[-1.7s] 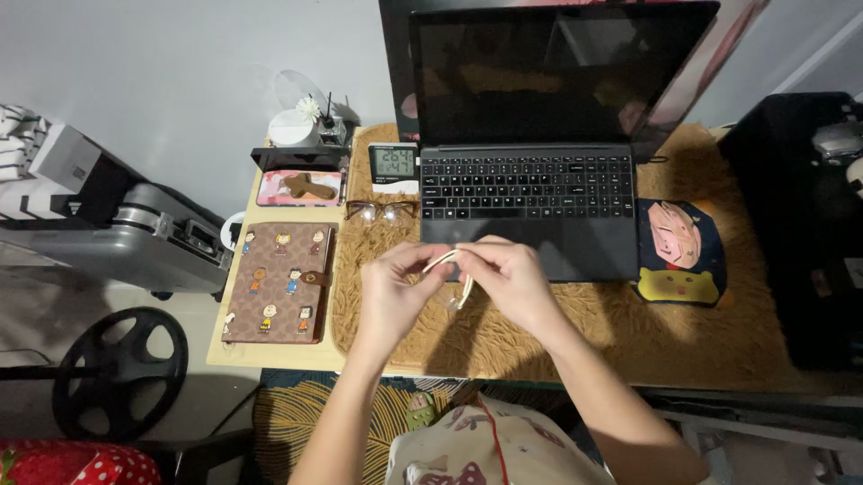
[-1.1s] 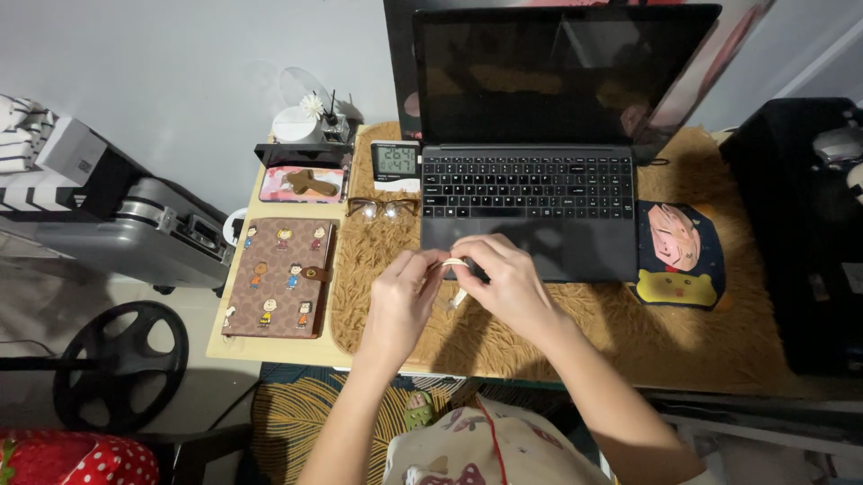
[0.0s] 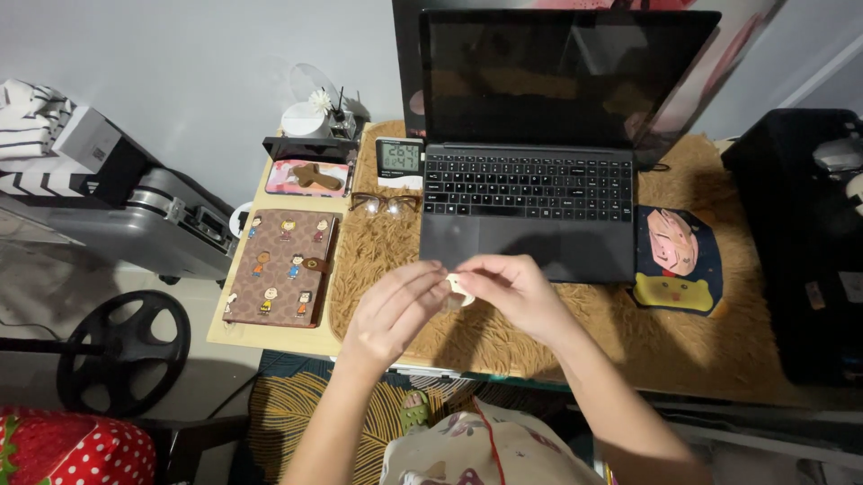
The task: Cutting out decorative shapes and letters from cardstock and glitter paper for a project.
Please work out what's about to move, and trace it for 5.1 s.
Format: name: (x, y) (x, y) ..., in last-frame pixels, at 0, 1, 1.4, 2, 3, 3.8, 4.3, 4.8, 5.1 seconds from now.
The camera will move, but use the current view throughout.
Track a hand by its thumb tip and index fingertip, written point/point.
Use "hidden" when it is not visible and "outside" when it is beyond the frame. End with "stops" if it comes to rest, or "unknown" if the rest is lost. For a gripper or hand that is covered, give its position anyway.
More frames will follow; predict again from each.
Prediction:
cream and clear wristband: (458, 290) (447, 259) (448, 261) (455, 278) (375, 230) (365, 138) (388, 154) (380, 129) (380, 129)
left hand: (444, 300)/(440, 284) (443, 268)/(451, 271) (430, 266)/(445, 263) (436, 297)/(440, 282) (364, 255)/(364, 244) (354, 144)/(357, 141) (377, 158)/(382, 159) (352, 148)/(357, 142) (435, 212)/(445, 208)
right hand: (462, 283)/(450, 281) (455, 281)/(459, 275) (454, 276)/(461, 256) (474, 286)/(467, 258) (380, 251)/(377, 243) (365, 156)/(362, 143) (394, 168)/(392, 150) (430, 222)/(434, 210) (520, 296)/(527, 286)

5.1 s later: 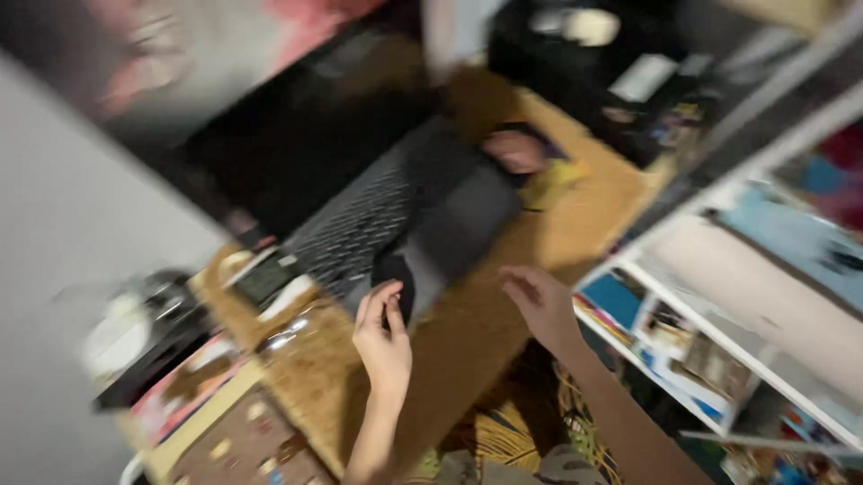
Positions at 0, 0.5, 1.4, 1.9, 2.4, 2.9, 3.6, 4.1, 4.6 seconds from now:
metal tray of craft sheets: hidden outside outside outside (850, 173) outside outside (852, 309) (523, 407)
small blue glitter strip: hidden outside outside outside outside outside outside outside (533, 420)
magenta glitter paper scrap: hidden outside outside outside outside outside outside outside (589, 426)
light pink glitter paper scrap: hidden outside outside outside outside outside outside (814, 356) (521, 482)
magenta glitter word cutout: hidden hidden hidden hidden hidden hidden hidden (768, 242) (469, 341)
large red glitter sheet: hidden outside outside outside outside outside outside outside (542, 396)
left hand: (387, 296)/(392, 283) (795, 258)/(800, 249) (802, 225)/(797, 218) (802, 219)/(816, 190) (742, 129)/(693, 115) (754, 118)/(729, 101) (734, 191)/(714, 168) (646, 319)/(619, 289) outside/(379, 484)
right hand: (509, 286)/(505, 272) (835, 298)/(834, 280) outside outside outside outside outside outside (630, 390)/(634, 386)

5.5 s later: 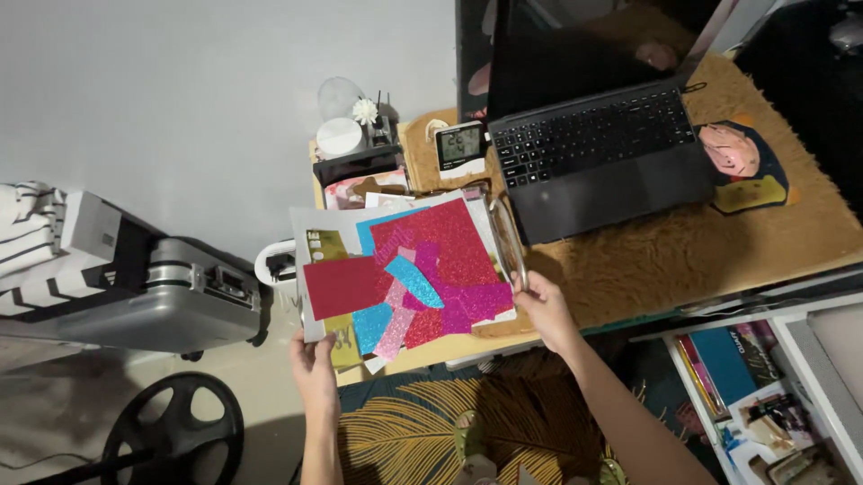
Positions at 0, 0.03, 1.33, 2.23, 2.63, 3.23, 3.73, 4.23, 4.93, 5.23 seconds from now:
metal tray of craft sheets: (407, 276) (409, 275) (374, 262) stops
small round pink trinket with clip: outside outside outside outside outside (857, 374) (659, 276) (445, 237) (375, 169) (379, 178)
small blue glitter strip: (414, 280) (415, 279) (366, 243) stops
magenta glitter paper scrap: (456, 296) (459, 296) (433, 279) stops
light pink glitter paper scrap: (396, 321) (398, 319) (392, 292) stops
magenta glitter word cutout: (394, 242) (395, 241) hidden hidden hidden hidden hidden (374, 229) stops
large red glitter sheet: (421, 263) (422, 261) (394, 247) stops
left hand: (328, 336)/(319, 329) (329, 335)/(320, 328) (683, 301)/(702, 278) outside outside outside (680, 282)/(670, 262) (447, 251)/(432, 222) (373, 171)/(358, 155) (367, 177)/(361, 172)
right hand: (514, 295)/(517, 295) (515, 294)/(518, 293) (726, 329)/(730, 317) outside outside outside (691, 262)/(675, 267) (460, 216)/(454, 216) (374, 138)/(369, 133) (374, 143)/(369, 148)

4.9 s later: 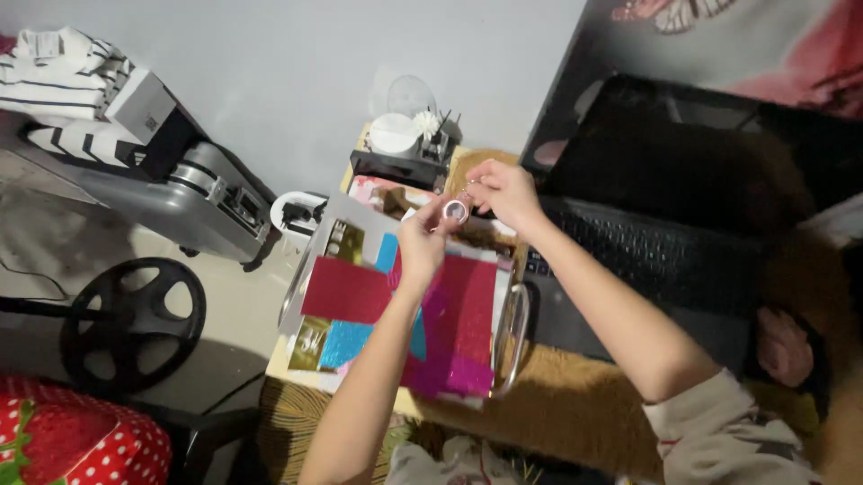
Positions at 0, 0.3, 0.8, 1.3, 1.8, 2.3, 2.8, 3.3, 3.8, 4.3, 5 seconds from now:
small round pink trinket with clip: (456, 212) (452, 211) (453, 191) (460, 215) stops
small blue glitter strip: (418, 334) (418, 334) (418, 334) (418, 334) (428, 340) (574, 394) (598, 391) (573, 386) stops
magenta glitter paper scrap: (445, 364) (445, 364) (445, 364) (445, 364) (445, 364) (445, 364) (445, 364) (445, 364) (443, 352) (606, 379) (627, 459)
left hand: (454, 219)/(446, 195) (442, 210)/(438, 201) (454, 201)/(449, 205) (383, 351)/(380, 340) (422, 339)/(408, 325) (539, 385)/(542, 379) (581, 413)/(578, 394) (444, 374)/(417, 352) (410, 334)/(407, 326) (544, 361)/(543, 348) (527, 413)/(523, 402)
right hand: (471, 186)/(468, 177) (465, 181)/(459, 184) (459, 189)/(452, 178) (462, 330)/(460, 315) (436, 352)/(439, 326) (561, 387)/(564, 373) (589, 402)/(592, 378) (484, 404)/(480, 381) (469, 384)/(475, 354) (606, 377)/(607, 361) (604, 395)/(605, 385)

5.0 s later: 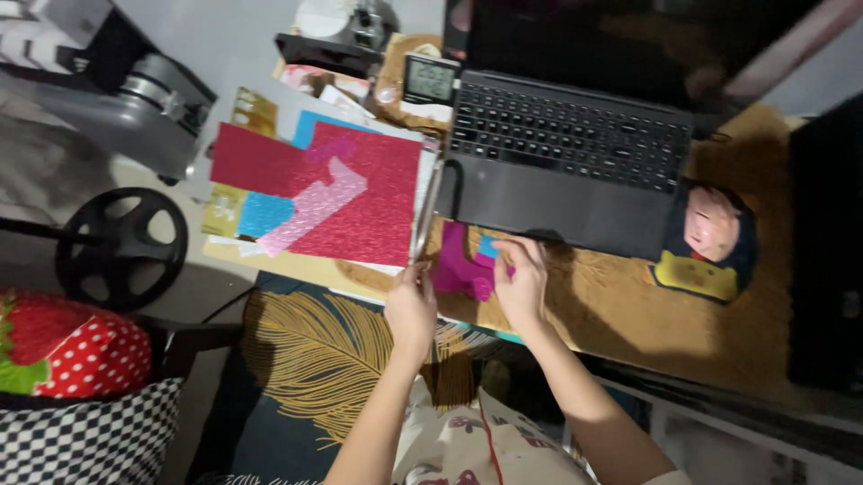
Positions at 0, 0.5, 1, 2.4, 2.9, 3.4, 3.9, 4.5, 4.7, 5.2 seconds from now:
light pink glitter paper scrap: (313, 207) (313, 207) (312, 203) (492, 276) stops
magenta glitter word cutout: (329, 148) (329, 148) (329, 148) (329, 148) (327, 156) (325, 164) (323, 171) (376, 207) (487, 224) (606, 244)
left hand: (425, 273)/(423, 265) (298, 243)/(263, 226) (299, 252)/(271, 240) (327, 177)/(308, 154) (339, 176)/(328, 148) (334, 173)/(327, 147) (331, 199)/(319, 178) (360, 212)/(359, 196) (466, 230)/(467, 213) (586, 276)/(595, 254)
right hand: (497, 257)/(496, 245) (363, 267)/(357, 252) (360, 264)/(354, 249) (422, 207)/(415, 194) (363, 201)/(356, 183) (362, 201)/(358, 183) (358, 203)/(353, 187) (391, 232)/(385, 233) (504, 248)/(498, 246) (623, 250)/(627, 249)

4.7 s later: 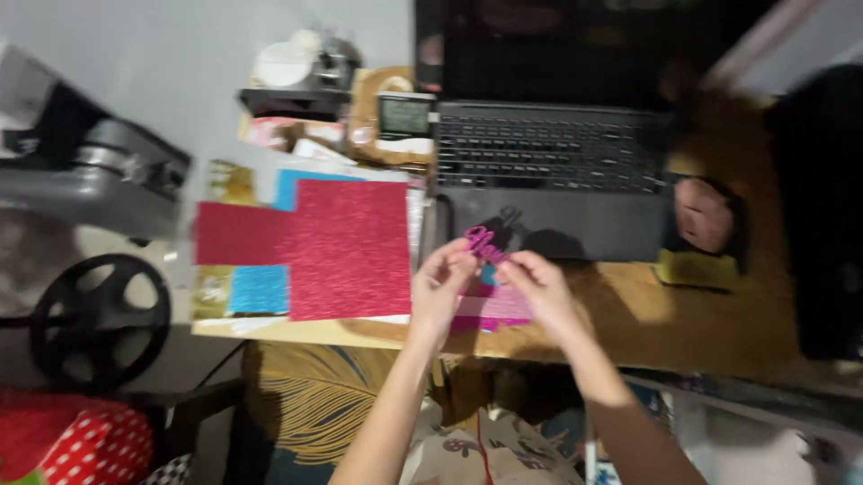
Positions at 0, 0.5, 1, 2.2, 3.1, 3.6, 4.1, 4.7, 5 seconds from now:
magenta glitter word cutout: (487, 248) (605, 239) (619, 237) (596, 219) stops
large red glitter sheet: (333, 247) (333, 247) (333, 247) (318, 222) (695, 253) (682, 248) (695, 254) (695, 254) (676, 246)
left hand: (468, 259)/(464, 240) (591, 277)/(595, 253) (571, 280)/(588, 231) (282, 284)/(277, 283) (642, 245)/(639, 216) (597, 236)/(594, 213) (286, 294)/(253, 287) (570, 281)/(578, 266) (602, 296)/(610, 279)
right hand: (506, 267)/(500, 266) (619, 242)/(622, 241) (646, 255)/(659, 238) (398, 304)/(394, 289) (713, 311)/(720, 296) (682, 298)/(724, 291) (392, 306)/(383, 299) (595, 288)/(596, 274) (622, 310)/(626, 296)

